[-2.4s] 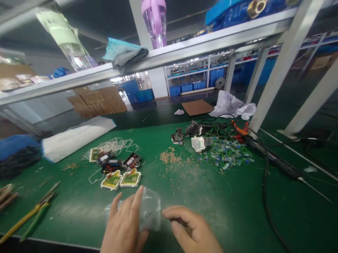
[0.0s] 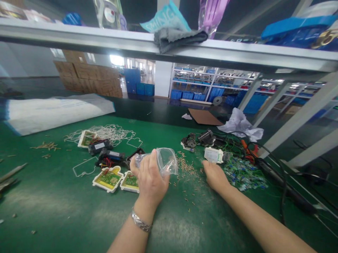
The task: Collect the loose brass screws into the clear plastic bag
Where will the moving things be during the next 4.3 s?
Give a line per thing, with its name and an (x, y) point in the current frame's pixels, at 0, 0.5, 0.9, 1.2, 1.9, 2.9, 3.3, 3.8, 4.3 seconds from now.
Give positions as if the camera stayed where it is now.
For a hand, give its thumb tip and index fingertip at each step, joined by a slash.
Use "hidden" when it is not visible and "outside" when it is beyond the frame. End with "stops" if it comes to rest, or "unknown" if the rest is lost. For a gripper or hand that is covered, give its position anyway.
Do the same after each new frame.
clear plastic bag: (162, 162) (159, 160) (164, 162) (162, 163) (164, 164) (163, 163) (167, 165) (176, 170) (178, 154)
pile of brass screws: (185, 167) (185, 167) (185, 167) (185, 167) (176, 162) (184, 179) (185, 178) (187, 180) (198, 180)
left hand: (166, 165)/(155, 149) (163, 163)/(151, 150) (168, 163)/(154, 147) (167, 165)/(152, 150) (168, 165)/(154, 152) (167, 166)/(152, 151) (169, 168)/(157, 152) (178, 173)/(170, 158) (182, 163)/(192, 154)
right hand: (201, 168)/(204, 166) (194, 149)/(195, 147) (196, 181)/(201, 169) (191, 176)/(196, 165) (177, 156)/(179, 149) (172, 173)/(165, 165) (186, 177)/(179, 170) (182, 179)/(179, 168) (215, 187)/(219, 177)

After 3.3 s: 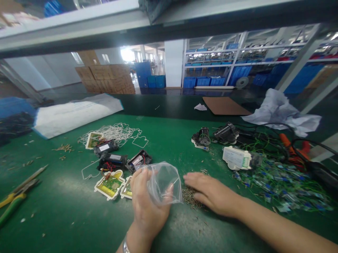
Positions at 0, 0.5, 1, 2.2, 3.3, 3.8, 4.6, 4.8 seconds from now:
clear plastic bag: (163, 183) (176, 193) (183, 164) (167, 157) (178, 158) (179, 157) (174, 156) (172, 158)
pile of brass screws: (192, 196) (196, 200) (210, 204) (190, 195) (205, 196) (205, 196) (192, 187) (182, 188)
left hand: (169, 183)/(145, 168) (180, 192)/(164, 177) (187, 176)/(202, 164) (176, 170)/(175, 172) (186, 162)/(187, 157) (187, 157)/(187, 152) (170, 157)/(167, 155) (167, 160)/(165, 158)
right hand: (195, 192)/(186, 180) (190, 194)/(186, 176) (238, 208)/(245, 191) (180, 195)/(184, 184) (211, 138)/(206, 145) (202, 130)/(199, 142) (195, 194)/(200, 177) (178, 188)/(179, 172)

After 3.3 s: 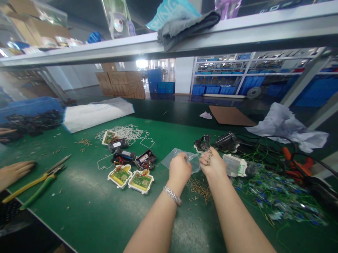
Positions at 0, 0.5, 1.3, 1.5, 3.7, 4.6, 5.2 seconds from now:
clear plastic bag: (178, 159) (180, 158) (176, 156) (174, 157) (178, 170) stops
pile of brass screws: (200, 188) (200, 188) (189, 184) (180, 184) (184, 245) (172, 247) outside
left hand: (186, 163)/(187, 159) (187, 159)/(187, 155) (172, 157)/(170, 155) (170, 159)/(168, 157) outside outside outside
right hand: (209, 144)/(204, 150) (202, 137)/(198, 146) (191, 192)/(198, 178) (177, 185)/(179, 172) (201, 226)/(192, 211) (165, 206)/(161, 204) outside

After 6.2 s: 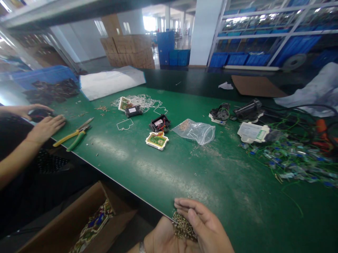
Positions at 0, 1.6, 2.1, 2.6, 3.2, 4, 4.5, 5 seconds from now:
clear plastic bag: (195, 131) (195, 131) (198, 131) (205, 132) (215, 135) (192, 114) stops
pile of brass screws: (183, 226) (167, 242) (181, 183) (203, 147) (210, 139) (195, 115) (191, 113) (191, 113)
left hand: (187, 208)/(207, 223) (174, 226)/(182, 229) (185, 170)/(189, 164) (201, 137)/(206, 133) (207, 121)/(216, 124) (206, 124)/(207, 118) (213, 135)/(212, 133) (193, 132)/(191, 131)
right hand: (191, 205)/(180, 200) (223, 169)/(217, 169) (210, 132)/(210, 137) (218, 142)/(220, 152) (224, 143)/(221, 154) (225, 131)/(227, 131) (212, 119)/(212, 119) (198, 114)/(201, 113)

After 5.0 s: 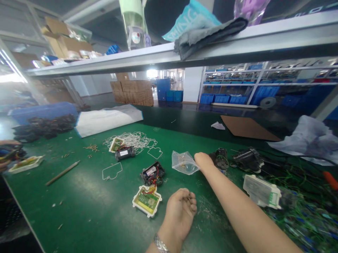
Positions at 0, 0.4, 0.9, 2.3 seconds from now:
left hand: (189, 193)/(186, 192) (187, 191)/(196, 193) (196, 199)/(204, 201) (201, 202)/(209, 208)
right hand: (193, 160)/(196, 158) (206, 183)/(202, 184) (248, 211)/(237, 205) (267, 215)/(268, 223)

